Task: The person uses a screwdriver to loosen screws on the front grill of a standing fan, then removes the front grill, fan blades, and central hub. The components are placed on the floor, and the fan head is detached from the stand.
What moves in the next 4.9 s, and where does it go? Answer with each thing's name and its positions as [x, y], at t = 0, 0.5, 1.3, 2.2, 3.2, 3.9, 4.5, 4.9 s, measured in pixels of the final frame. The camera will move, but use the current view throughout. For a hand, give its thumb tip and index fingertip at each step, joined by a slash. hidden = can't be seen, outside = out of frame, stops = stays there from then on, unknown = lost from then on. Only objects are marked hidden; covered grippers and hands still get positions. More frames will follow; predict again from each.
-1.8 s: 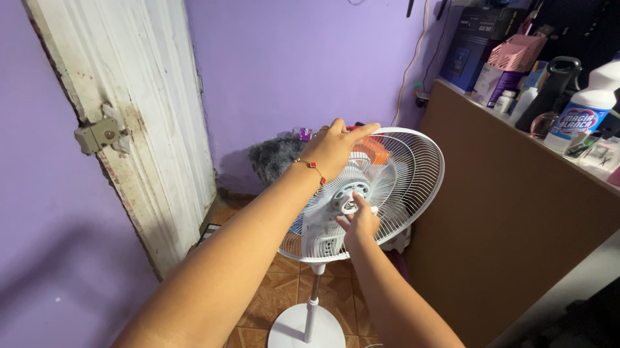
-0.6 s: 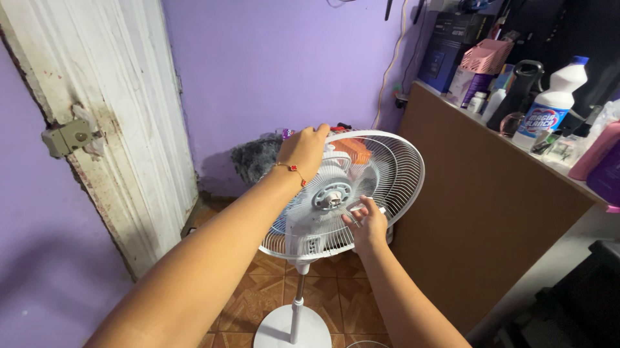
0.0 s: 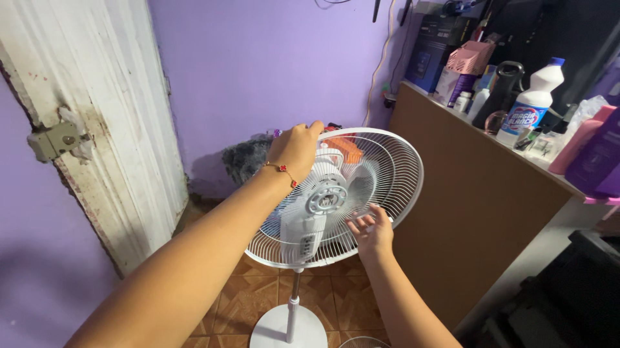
white round wire fan grill: [331, 198] [364, 239] [392, 325] [376, 346] outside stops
white plastic ring nut: [362, 222] [391, 278] outside outside outside outside stops
white star-shaped plastic knob: [389, 219] [451, 289] outside outside outside outside outside outside
left hand: [310, 139]/[317, 132] [330, 180]/[344, 166] [338, 307]/[329, 310] [331, 338]/[331, 344] outside outside outside outside
right hand: [373, 206]/[370, 207] [435, 268]/[432, 270] outside outside outside outside outside outside

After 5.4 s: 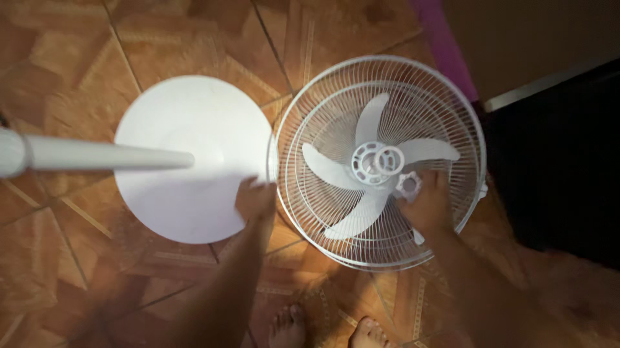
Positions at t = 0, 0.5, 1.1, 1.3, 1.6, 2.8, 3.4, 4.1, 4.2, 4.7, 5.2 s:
left hand: [271, 185]/[256, 180] [237, 246]/[202, 231] unknown
right hand: [401, 200]/[424, 174] [472, 292]/[537, 236] unknown

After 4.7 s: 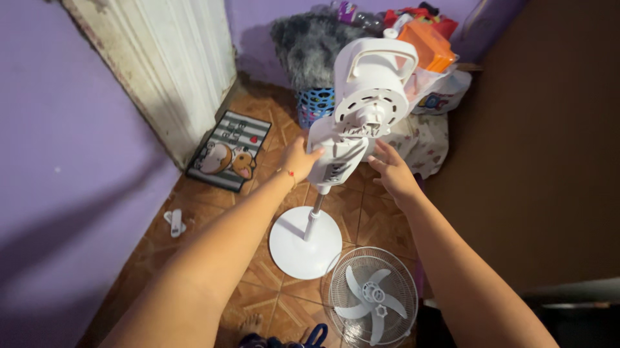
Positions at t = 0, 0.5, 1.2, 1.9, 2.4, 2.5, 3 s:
white pedestal fan with motor head: [336, 160] [330, 161] [327, 158] [334, 162] [339, 171] [335, 173] [349, 161]
left hand: [323, 150]/[311, 132] [337, 137]/[327, 112] [331, 151]/[330, 128] [329, 179]/[322, 152] [339, 174]/[334, 150] [341, 172]/[336, 147] [322, 216]/[314, 190]
right hand: [372, 158]/[378, 141] [348, 156]/[358, 138] [346, 152]/[357, 150] [345, 159]/[358, 152] [355, 181]/[373, 170] [341, 186]/[353, 173] [329, 181]/[331, 181]

